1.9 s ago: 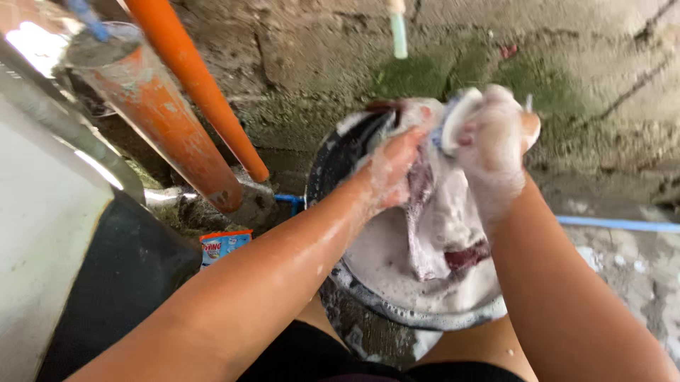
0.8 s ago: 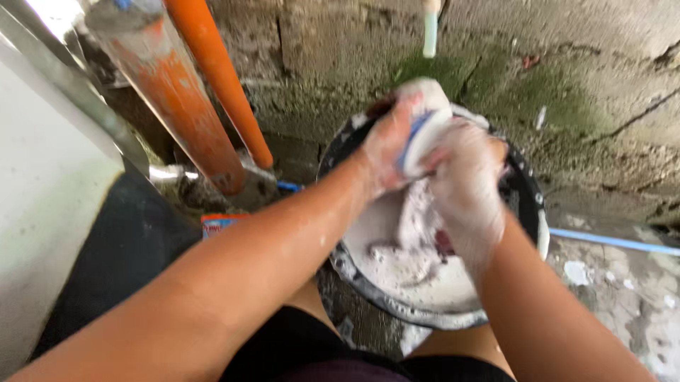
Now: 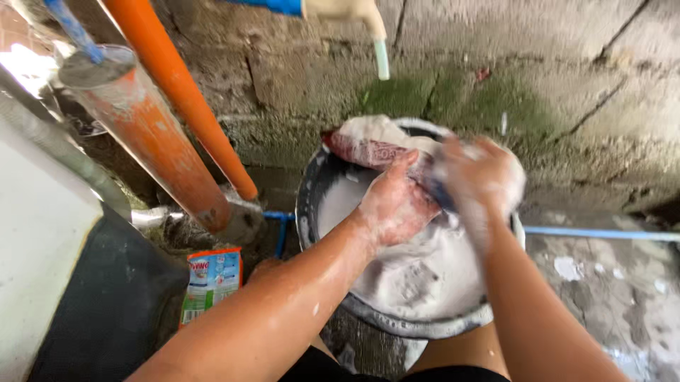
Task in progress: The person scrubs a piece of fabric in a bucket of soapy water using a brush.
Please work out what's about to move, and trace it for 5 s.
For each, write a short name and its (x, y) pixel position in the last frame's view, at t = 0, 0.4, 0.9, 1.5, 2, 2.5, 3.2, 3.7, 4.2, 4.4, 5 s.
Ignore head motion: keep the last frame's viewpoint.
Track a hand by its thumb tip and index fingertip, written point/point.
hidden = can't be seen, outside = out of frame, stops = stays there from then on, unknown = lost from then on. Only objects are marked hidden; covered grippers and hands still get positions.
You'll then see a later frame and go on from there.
white scrub brush with blue bristles: (455, 180) (464, 160) (505, 179) (381, 142) (401, 156) (487, 146) (449, 158) (375, 149) (412, 112) (419, 117) (388, 116)
white and maroon garment: (385, 146) (393, 134) (397, 142) (337, 164) (346, 155) (400, 165) (373, 183) (340, 172) (364, 174) (364, 170) (333, 150)
left hand: (413, 148)/(442, 158) (405, 123)/(435, 138) (368, 120)/(397, 123) (364, 148)/(406, 156) (415, 159)/(441, 164) (413, 156)/(440, 144) (415, 162)/(449, 162) (391, 130)/(438, 132) (371, 128)/(415, 139) (395, 145)/(433, 159) (369, 119)/(415, 123)
right hand: (445, 123)/(476, 131) (451, 121)/(480, 133) (572, 155)/(533, 172) (363, 182)/(369, 123) (379, 133)/(430, 122) (472, 123)/(510, 123) (432, 130)/(478, 132) (368, 139)/(400, 128) (398, 100)/(420, 103) (409, 91)/(431, 100) (396, 116)/(420, 122)

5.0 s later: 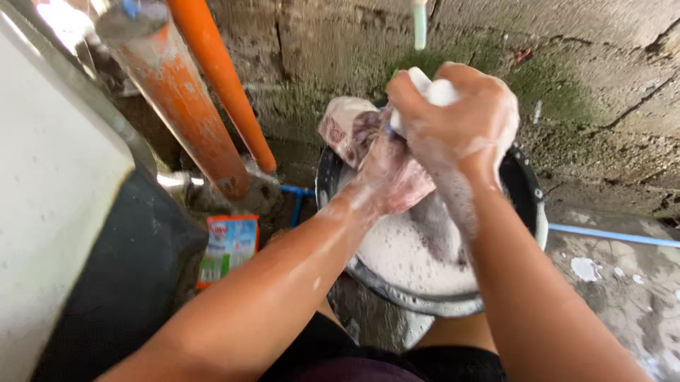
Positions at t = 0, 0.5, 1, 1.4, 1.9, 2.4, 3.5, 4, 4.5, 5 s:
white scrub brush with blue bristles: (419, 101) (459, 139) (450, 170) (447, 115) (417, 132) (456, 120) (397, 123) (469, 194) (494, 144) (489, 131)
white and maroon garment: (359, 133) (410, 143) (387, 124) (379, 137) (375, 118) (422, 147) (353, 110) (402, 129) (409, 147) (409, 112)
left hand: (400, 102)/(444, 110) (387, 99)/(430, 110) (442, 161)/(445, 152) (415, 112)/(451, 140) (407, 109)/(445, 123) (411, 102)/(434, 116) (396, 95)/(433, 107) (416, 175)/(409, 174) (435, 144)/(464, 165) (446, 98)/(474, 92)
right hand: (427, 100)/(449, 109) (450, 121)/(493, 116) (411, 197)/(422, 169) (496, 75)/(486, 108) (463, 105)/(465, 128) (484, 99)/(495, 111) (440, 104)/(421, 119) (492, 165)/(478, 162) (503, 93)/(505, 114) (483, 75)/(520, 94)

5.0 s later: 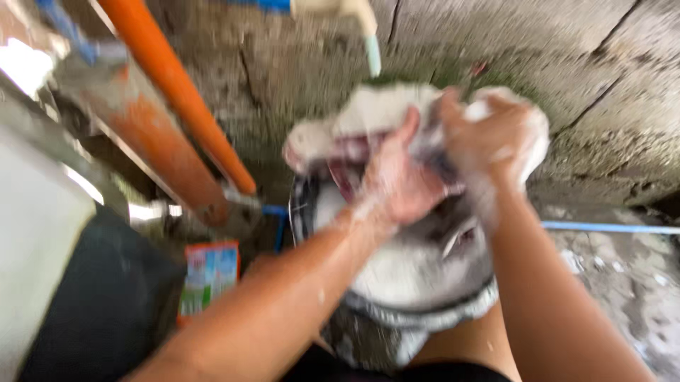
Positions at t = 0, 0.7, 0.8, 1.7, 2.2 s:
white scrub brush with blue bristles: (457, 136) (488, 143) (483, 138) (465, 135) (395, 141)
white and maroon garment: (377, 122) (379, 134) (381, 138) (370, 173) (326, 162)
left hand: (411, 106)/(439, 98) (400, 176)/(428, 148) (422, 172)/(437, 172) (427, 122)/(440, 124) (421, 94)/(428, 94)
right hand: (444, 82)/(483, 97) (506, 118)/(495, 140) (433, 168)/(465, 145) (430, 103)/(475, 121) (428, 109)/(458, 105)

